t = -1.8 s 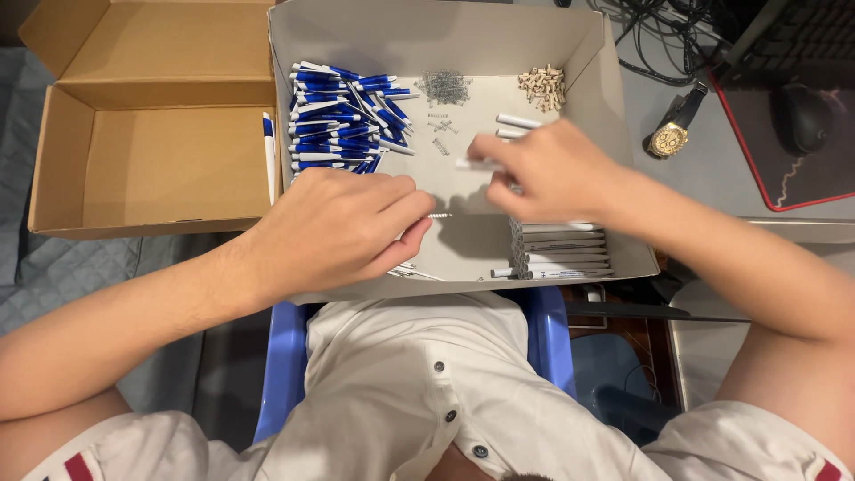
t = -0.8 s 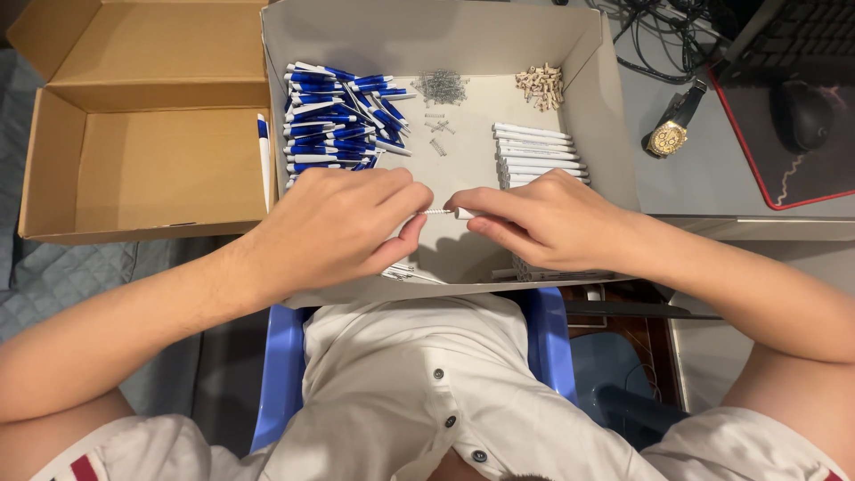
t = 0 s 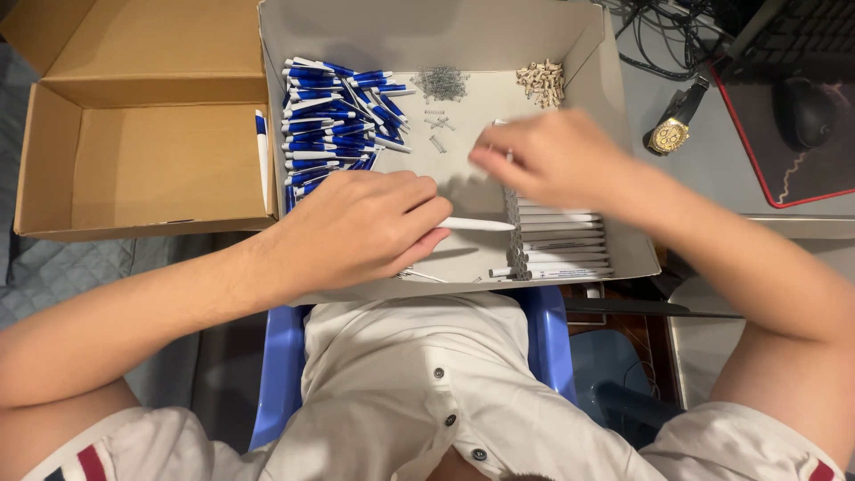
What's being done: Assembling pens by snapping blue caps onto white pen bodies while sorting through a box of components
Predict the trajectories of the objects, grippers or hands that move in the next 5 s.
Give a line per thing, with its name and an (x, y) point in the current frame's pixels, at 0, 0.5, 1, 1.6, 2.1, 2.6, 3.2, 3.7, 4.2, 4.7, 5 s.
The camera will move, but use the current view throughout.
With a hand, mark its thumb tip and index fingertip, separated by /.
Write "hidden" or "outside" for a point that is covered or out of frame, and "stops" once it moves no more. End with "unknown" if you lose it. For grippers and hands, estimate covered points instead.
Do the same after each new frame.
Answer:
white pen barrel: (468, 223) (440, 214) hidden hidden hidden hidden hidden hidden (419, 219) stops
left hand: (445, 226)/(414, 223) (438, 203)/(425, 210) (409, 195)/(441, 203) (408, 212)/(457, 205) (403, 215)/(458, 208) (399, 218)/(456, 211) (402, 218)/(452, 210) (427, 216)/(430, 216) (437, 220)/(430, 218) (435, 227)/(425, 228) (437, 227)/(428, 228)
right hand: (481, 156)/(487, 164) (542, 105)/(549, 106) (574, 113)/(552, 117) (570, 82)/(557, 98) (541, 99)/(542, 97) (545, 93)/(548, 96) (543, 86)/(546, 82) (502, 107)/(495, 105) (467, 235)/(459, 234) (454, 230)/(451, 232) (455, 221)/(450, 227)

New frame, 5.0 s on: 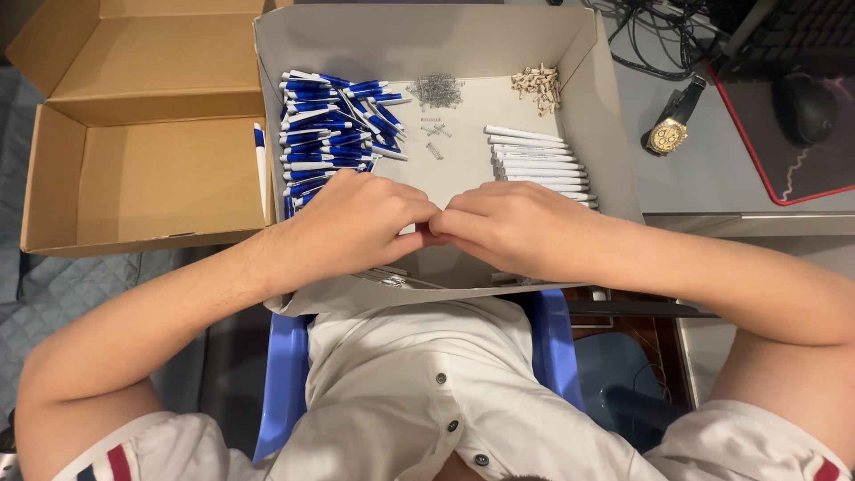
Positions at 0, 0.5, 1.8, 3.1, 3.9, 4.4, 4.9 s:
white pen barrel: (412, 228) (408, 228) (419, 226) (420, 225) (466, 216) (471, 223) hidden
left hand: (433, 234)/(424, 235) (433, 234)/(422, 234) (419, 234)/(415, 226) (420, 232)/(410, 232) (415, 230)/(415, 226) (419, 233)/(411, 231) (314, 290)/(283, 307)
right hand: (450, 228)/(445, 234) (450, 220)/(446, 231) (442, 226)/(444, 226) (439, 223)/(441, 227) (435, 222)/(427, 227) (434, 227)/(433, 232) (433, 224)/(432, 217)

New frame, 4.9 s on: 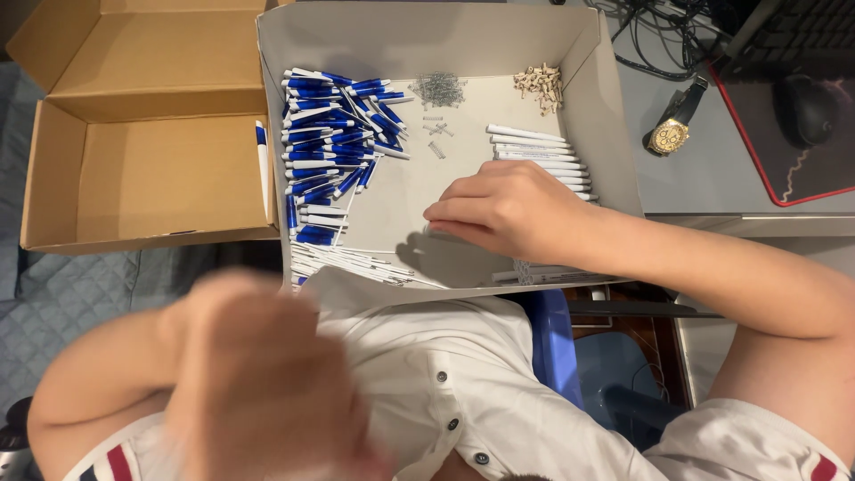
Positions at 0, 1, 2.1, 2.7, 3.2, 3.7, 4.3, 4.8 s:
white pen barrel: hidden hidden (464, 223) (492, 226) (497, 230) (502, 230) (506, 229) (510, 230)
left hand: (314, 289)/(283, 307) (415, 351)/(375, 334) (365, 207)/(364, 189) (362, 206)/(371, 188) (356, 183)/(367, 165) (357, 187)/(368, 166) (353, 179)/(367, 167) (355, 169)/(373, 161)
right hand: (434, 224)/(433, 217) (439, 211)/(445, 214) (447, 221)/(450, 218) (462, 219)/(457, 224) (465, 222)/(457, 228) (470, 223)/(460, 228) (474, 221)/(460, 223) (478, 221)/(468, 226)

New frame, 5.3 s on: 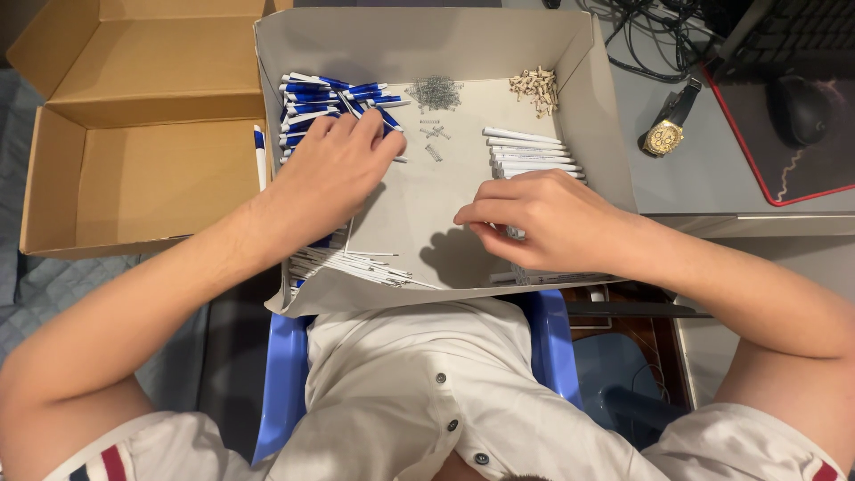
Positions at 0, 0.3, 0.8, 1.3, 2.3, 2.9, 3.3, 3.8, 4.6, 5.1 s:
white pen barrel: (510, 231) (508, 223) (507, 221) (508, 224) (499, 227) (496, 219) (491, 225) (493, 238) (484, 257) (498, 245)
blue pen cap with white clip: hidden (392, 170) (412, 193) (438, 223) (442, 226) (442, 220) (441, 227) (439, 238) (389, 266) (402, 255)
left hand: (370, 163)/(381, 155) (397, 199)/(405, 177) (424, 204)/(423, 206) (422, 232)/(453, 208) (443, 240)/(445, 219) (440, 236)/(446, 211) (443, 239)/(448, 221) (432, 231)/(444, 244) (400, 272)/(406, 253) (422, 262)/(425, 234)
right hand: (476, 221)/(469, 228) (479, 208)/(453, 213) (468, 215)/(455, 219) (472, 224)/(463, 217) (463, 232)/(466, 218) (461, 234)/(467, 212) (459, 242)/(469, 212) (466, 256)/(483, 224) (553, 255)/(564, 245) (553, 242)/(552, 237)

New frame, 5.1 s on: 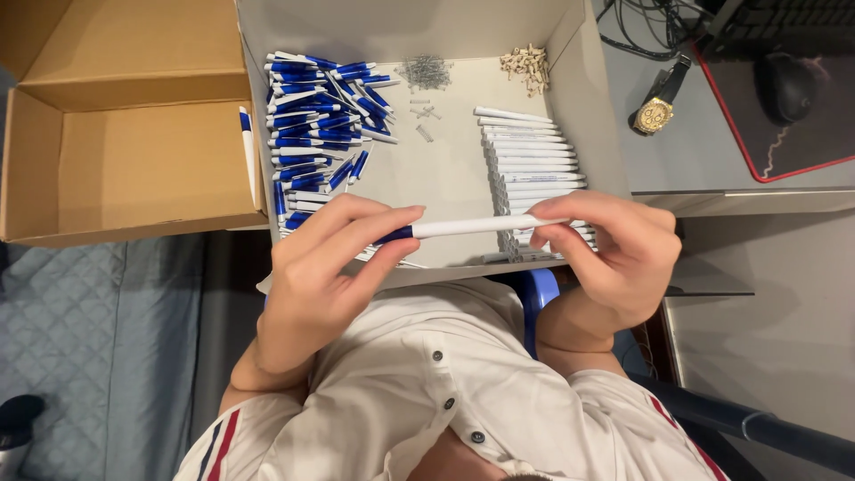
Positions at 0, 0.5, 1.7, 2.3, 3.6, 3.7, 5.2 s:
left hand: (412, 241)/(415, 212) (420, 235)/(414, 211) (432, 240)/(424, 217) (426, 233)/(421, 214) (420, 226)/(410, 212) (421, 227)/(412, 214) (435, 243)/(423, 218)
right hand: (543, 219)/(543, 214) (542, 195)/(531, 200) (559, 190)/(552, 244) (564, 196)/(538, 239) (524, 201)/(522, 212) (526, 202)/(523, 216) (554, 213)/(552, 262)

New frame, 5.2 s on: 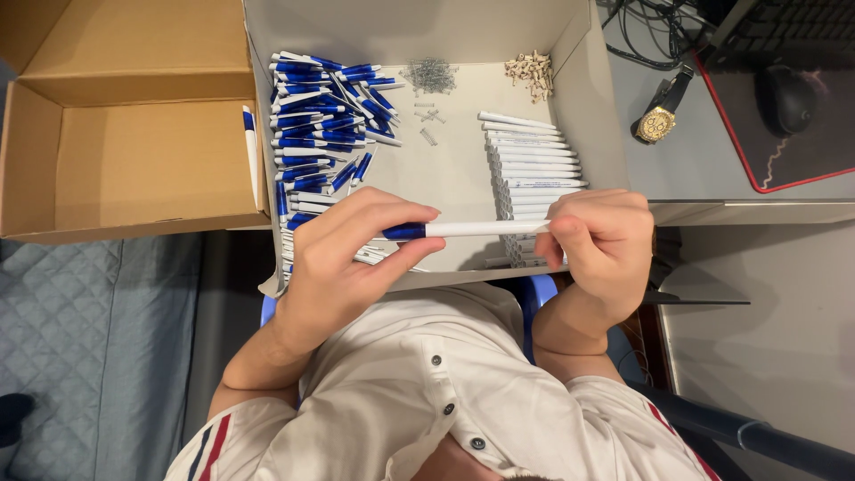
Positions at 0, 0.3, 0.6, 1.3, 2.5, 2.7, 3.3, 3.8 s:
white pen barrel: (497, 227) (500, 223) (502, 217) (504, 209) (501, 211) (501, 211) (502, 221) (500, 229)
left hand: (442, 242)/(431, 217) (440, 239)/(429, 215) (435, 238)/(428, 216) (423, 226)/(419, 209) (423, 226)/(416, 214) (423, 227)/(416, 215) (426, 235)/(420, 220) (429, 238)/(427, 225)
right hand: (562, 215)/(557, 264) (552, 209)/(540, 238) (544, 202)/(535, 211) (542, 199)/(546, 199) (537, 204)/(539, 200) (536, 204)/(537, 199) (545, 217)/(533, 221) (560, 222)/(557, 257)

